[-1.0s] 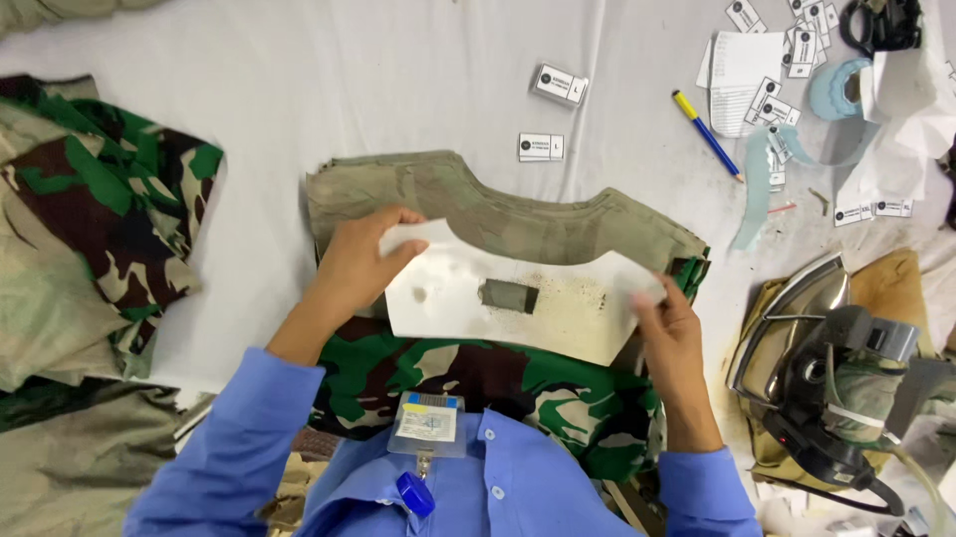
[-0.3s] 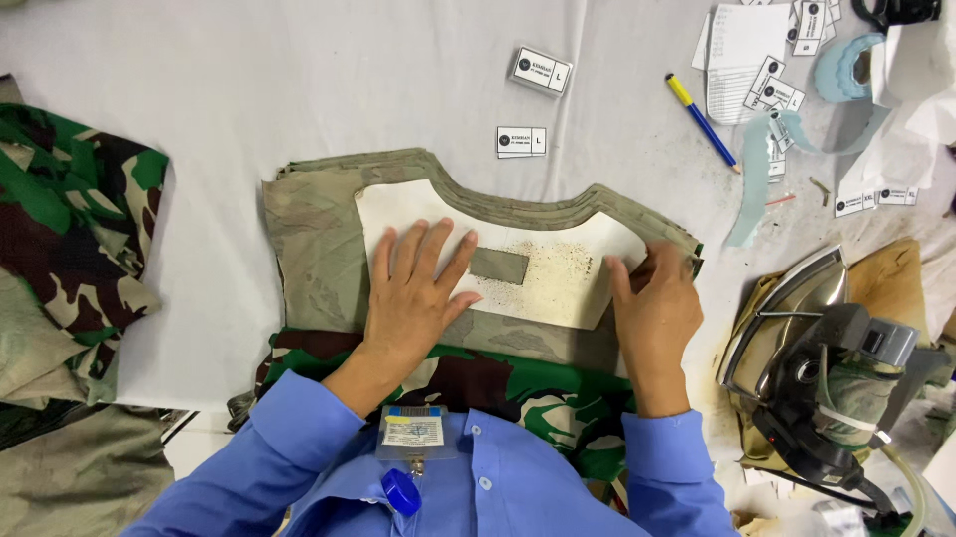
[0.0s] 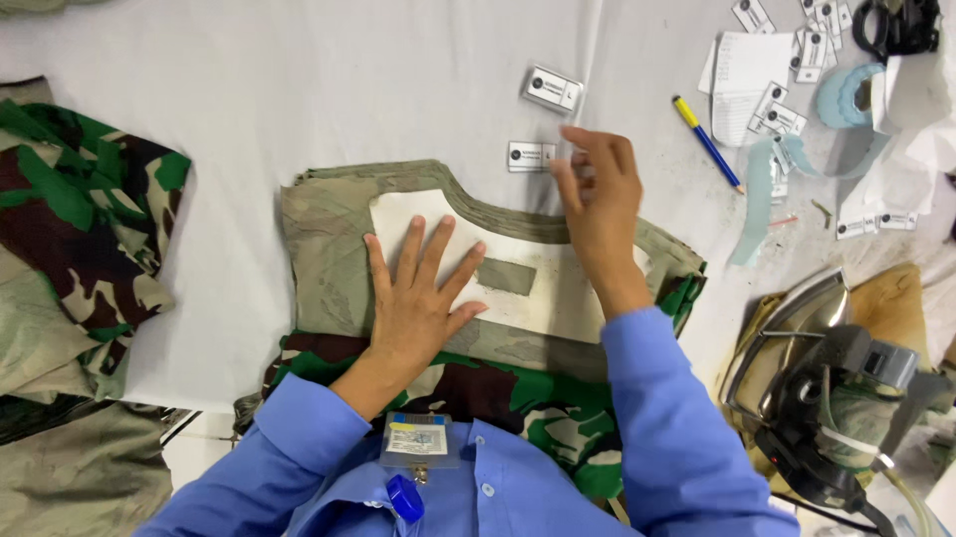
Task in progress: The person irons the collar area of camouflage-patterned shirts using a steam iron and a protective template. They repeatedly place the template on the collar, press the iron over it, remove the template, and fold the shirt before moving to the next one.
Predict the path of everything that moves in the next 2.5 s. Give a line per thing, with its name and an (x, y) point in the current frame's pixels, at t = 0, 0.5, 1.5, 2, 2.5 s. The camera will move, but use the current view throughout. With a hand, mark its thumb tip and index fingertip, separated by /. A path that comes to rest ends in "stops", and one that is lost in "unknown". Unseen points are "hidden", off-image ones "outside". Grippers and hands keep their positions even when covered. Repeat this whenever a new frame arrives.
small white size L label: (532, 157) (537, 152) (586, 278) (509, 281) (506, 278)
left hand: (490, 300)/(486, 246) (490, 300)/(486, 245) (490, 300)/(487, 247) (480, 304)/(488, 255) (471, 316)/(487, 264)
right hand: (561, 163)/(568, 144) (552, 153)/(555, 153) (579, 287)/(589, 283) (696, 329)/(730, 316) (871, 371)/(894, 371)

